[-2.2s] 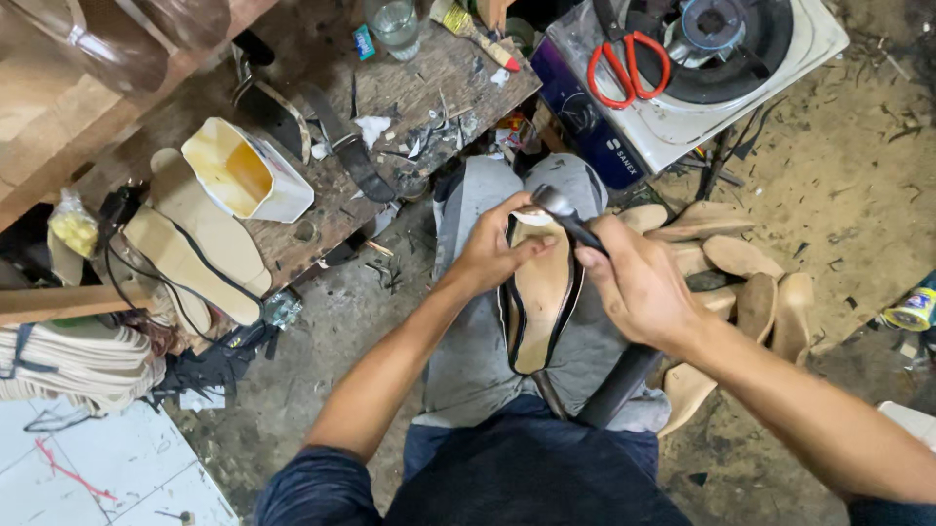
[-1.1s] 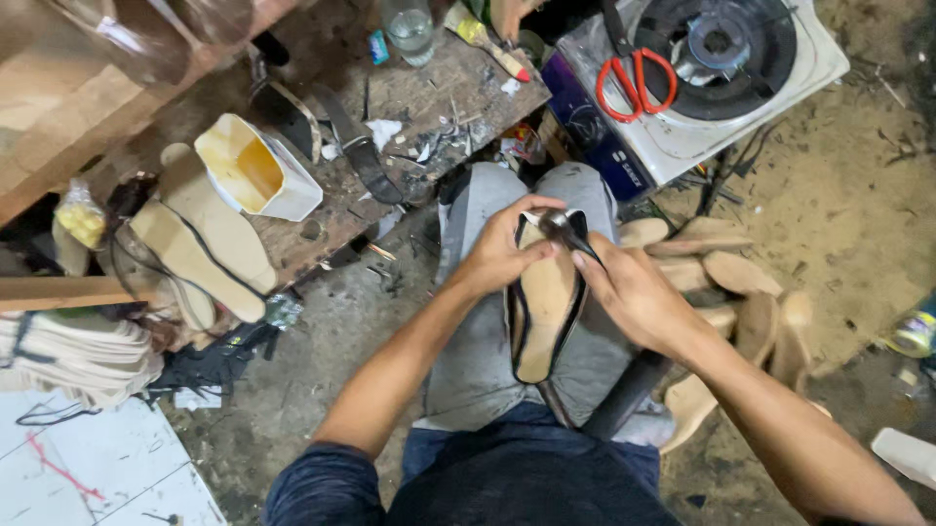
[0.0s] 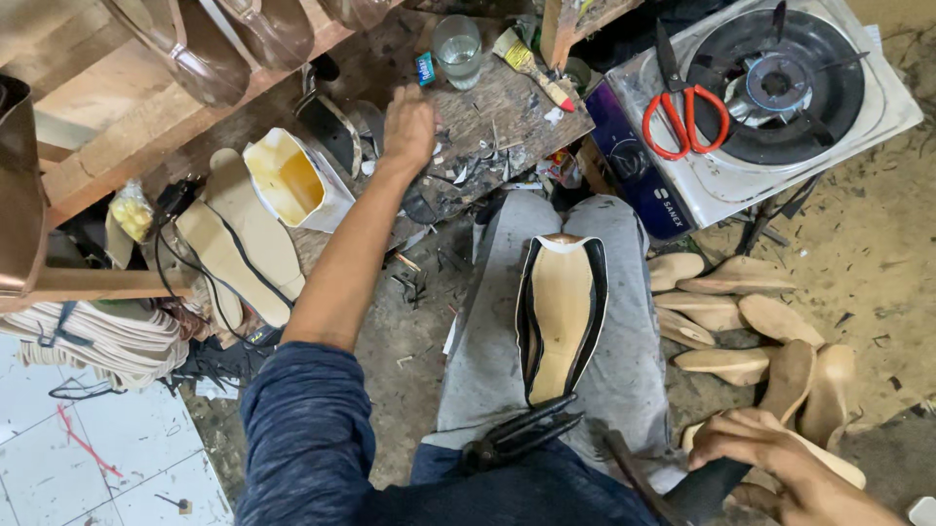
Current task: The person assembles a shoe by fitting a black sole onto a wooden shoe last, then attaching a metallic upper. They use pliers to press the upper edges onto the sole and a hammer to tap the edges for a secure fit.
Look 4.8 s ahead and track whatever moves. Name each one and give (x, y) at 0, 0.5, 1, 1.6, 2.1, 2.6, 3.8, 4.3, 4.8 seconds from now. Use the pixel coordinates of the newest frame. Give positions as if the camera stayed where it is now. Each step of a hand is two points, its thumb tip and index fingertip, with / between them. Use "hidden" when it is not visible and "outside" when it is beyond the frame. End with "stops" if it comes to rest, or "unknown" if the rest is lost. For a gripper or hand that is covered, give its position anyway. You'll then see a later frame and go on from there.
black-handled hammer: (687, 494) (701, 360) (687, 361) (689, 360) (680, 353) (678, 351) (655, 308) (620, 299) (627, 297)
left hand: (434, 118)/(436, 113) (500, 199)/(508, 182) (424, 116)/(425, 112) (500, 191)/(505, 180) (544, 229)/(551, 218) (543, 228)/(549, 215) (573, 251)/(568, 212) (568, 252)/(566, 212) (583, 279)/(556, 205)
right hand: (736, 501)/(698, 466) (670, 369)/(694, 349) (653, 367)/(666, 359) (656, 364)/(671, 352) (647, 357)/(665, 348) (645, 359)/(663, 348) (635, 333)/(648, 312) (615, 305)/(630, 269) (612, 310)/(630, 279)

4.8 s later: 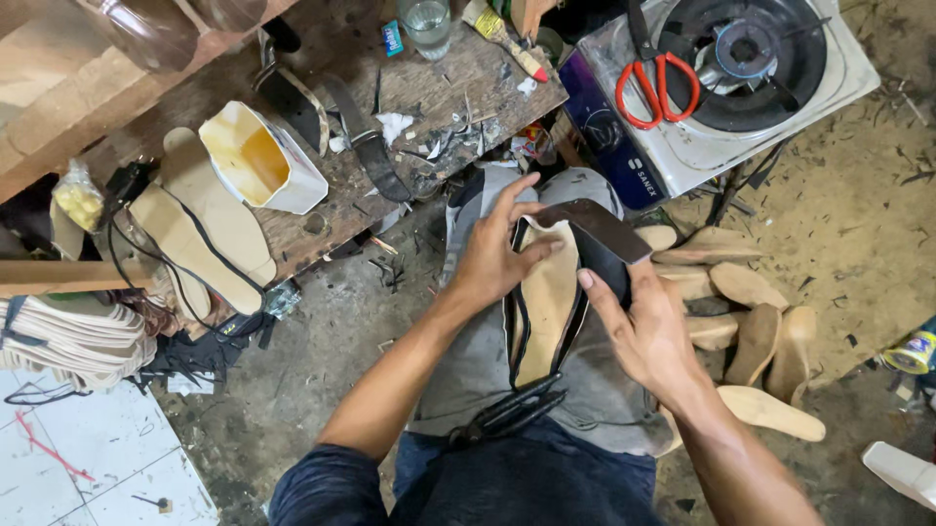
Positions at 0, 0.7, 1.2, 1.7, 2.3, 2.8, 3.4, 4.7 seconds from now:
bronze shoe on wooden last: (546, 300) (532, 296) (538, 316) (518, 310) (525, 206) (523, 194) (547, 351) (657, 83)
black-handled hammer: (603, 263) (697, 191) (694, 168) (700, 183) stops
left hand: (559, 251)/(531, 177) (544, 244)/(538, 211) (548, 289)/(544, 238) (479, 285)/(483, 184) (491, 185)/(511, 170) (487, 175)/(504, 154) (525, 391)/(513, 307) (525, 117)/(520, 40)
right hand: (588, 278)/(605, 247) (687, 213)/(710, 184) (682, 194)/(712, 161) (618, 332)/(552, 306) (649, 339)/(628, 257) (619, 318)/(592, 270) (605, 315)/(592, 308) (838, 1)/(777, 1)

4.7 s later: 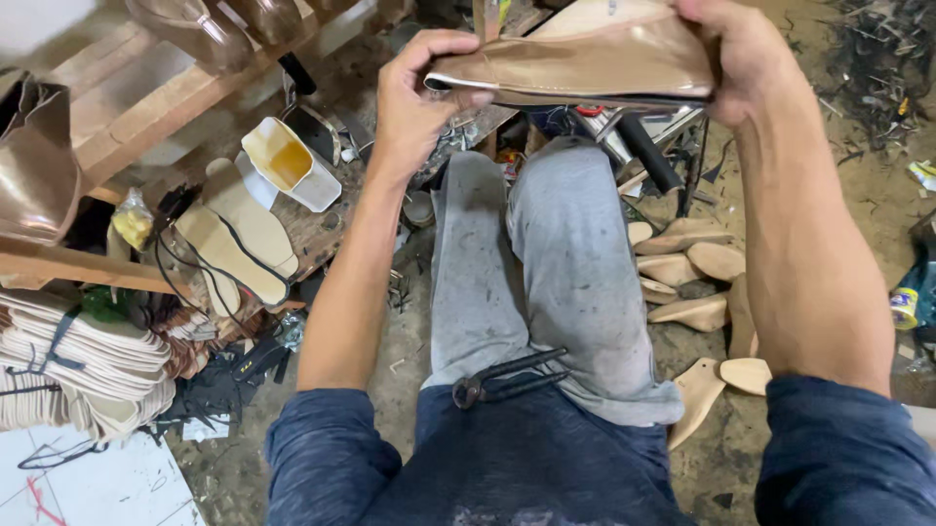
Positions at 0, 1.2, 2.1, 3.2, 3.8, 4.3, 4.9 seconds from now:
bronze shoe on wooden last: (578, 61) (536, 127) (511, 128) (540, 316) (539, 322) (508, 211) (518, 200)
black metal pliers: (506, 378) (506, 378) (506, 378) (506, 378) (506, 378) (506, 378) (524, 364)
left hand: (489, 101)/(476, 42) (465, 160)/(446, 131) (474, 117)/(487, 99) (503, 297)/(498, 299) (496, 291)/(511, 294) (488, 251)/(478, 248) (548, 212)/(546, 171)
right hand: outside/(650, 4) (622, 82)/(602, 90) (578, 210)/(593, 138) (584, 295)/(591, 291) (574, 286)/(576, 285) (538, 303)/(532, 294) (562, 374)/(562, 386)

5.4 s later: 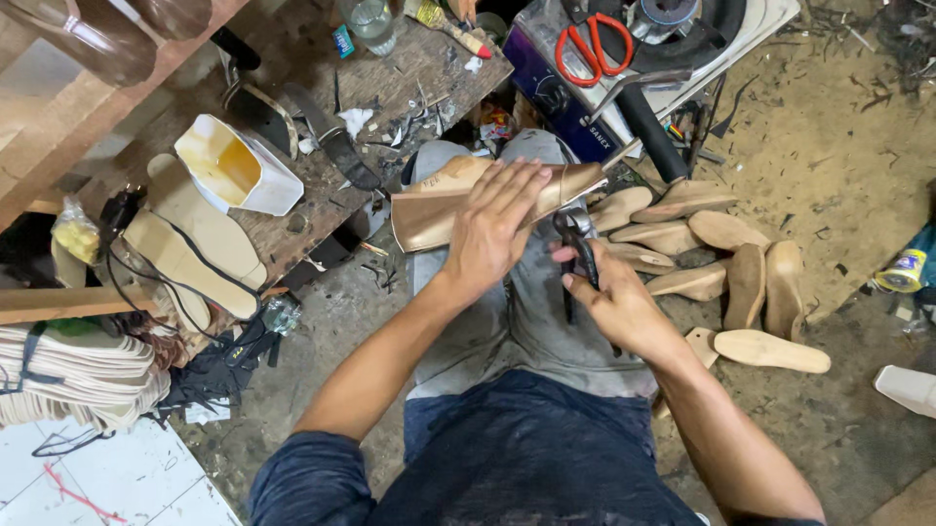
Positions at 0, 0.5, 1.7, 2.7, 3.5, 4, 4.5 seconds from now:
bronze shoe on wooden last: (490, 202) (491, 191) (489, 189) (500, 168) (514, 172) (512, 167) (510, 157)
black metal pliers: (578, 260) (569, 203) (567, 174) (519, 270) (515, 245) (483, 225) (470, 213)
left hand: (534, 219)/(543, 169) (533, 196)/(538, 146) (544, 185)/(562, 128) (448, 217)/(427, 181) (459, 231)/(455, 187) (445, 205)/(440, 174) (460, 173)/(460, 152)
right hand: (563, 275)/(560, 256) (552, 215)/(568, 204) (560, 194)/(572, 185) (513, 280)/(511, 269) (516, 258)/(536, 255) (486, 251)/(499, 232) (486, 240)/(498, 223)

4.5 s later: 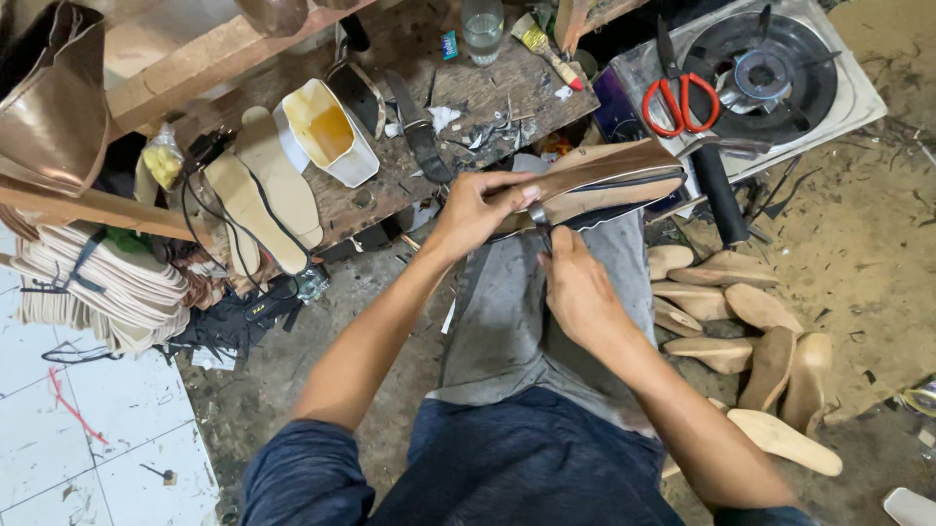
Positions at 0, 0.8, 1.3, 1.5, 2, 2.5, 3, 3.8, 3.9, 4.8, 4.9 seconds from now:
bronze shoe on wooden last: (585, 187) (584, 190) (576, 249) (568, 219) (570, 210) (593, 219) (877, 70) (888, 38) (877, 29) (716, 167) (650, 220)
black metal pliers: (543, 228) (531, 257) (521, 370) stops
left hand: (535, 190)/(537, 172) (516, 224)/(522, 174) (495, 236)/(482, 189) (508, 241)/(521, 225) (548, 249)/(551, 221) (555, 273)/(556, 228) (552, 358)/(571, 337) (533, 331)/(553, 309) (532, 331)/(553, 310) (573, 248)/(583, 222) (576, 201)/(584, 166)
right hand: (544, 259)/(559, 245) (528, 278)/(543, 276) (636, 255)/(638, 233) (601, 279)/(627, 259) (635, 272)/(631, 267) (598, 293)/(628, 254) (879, 110)/(911, 57) outside outside/(932, 15) (792, 229)/(760, 207) (715, 276)/(692, 260)

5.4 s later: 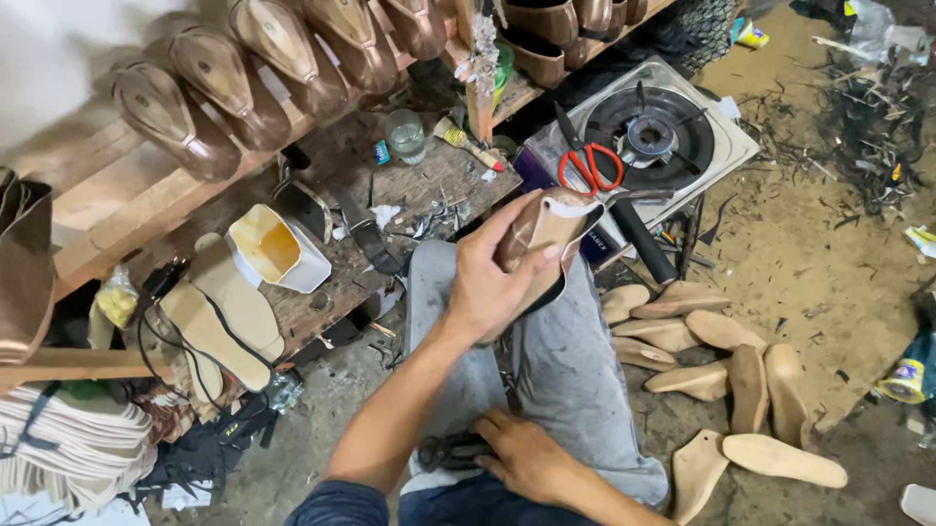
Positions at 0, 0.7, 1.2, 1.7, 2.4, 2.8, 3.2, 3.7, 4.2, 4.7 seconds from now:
bronze shoe on wooden last: (538, 251) (530, 274) (542, 297) (537, 301) (544, 303) (537, 303) (549, 270) (553, 274) (550, 268) (558, 278)
black metal pliers: (458, 451) (668, 272) (669, 263) (680, 272) (652, 329) (675, 324) (617, 298) (641, 300) (598, 284) (645, 279)
left hand: (552, 250)/(531, 194) (579, 262)/(591, 214) (586, 291)/(591, 247) (589, 288)/(597, 247) (592, 293)/(595, 253) (581, 296)/(585, 257) (570, 280)/(578, 215) (573, 277)/(583, 226) (566, 278)/(556, 211) (585, 280)/(610, 229)
right hand: (484, 459)/(477, 435) (638, 303)/(647, 285) (610, 282)/(630, 269) (614, 289)/(637, 283) (641, 358)/(631, 359) (649, 318)/(636, 335) (593, 292)/(581, 310) (607, 295)/(603, 314) (579, 305)/(572, 320) (618, 300)/(628, 308)

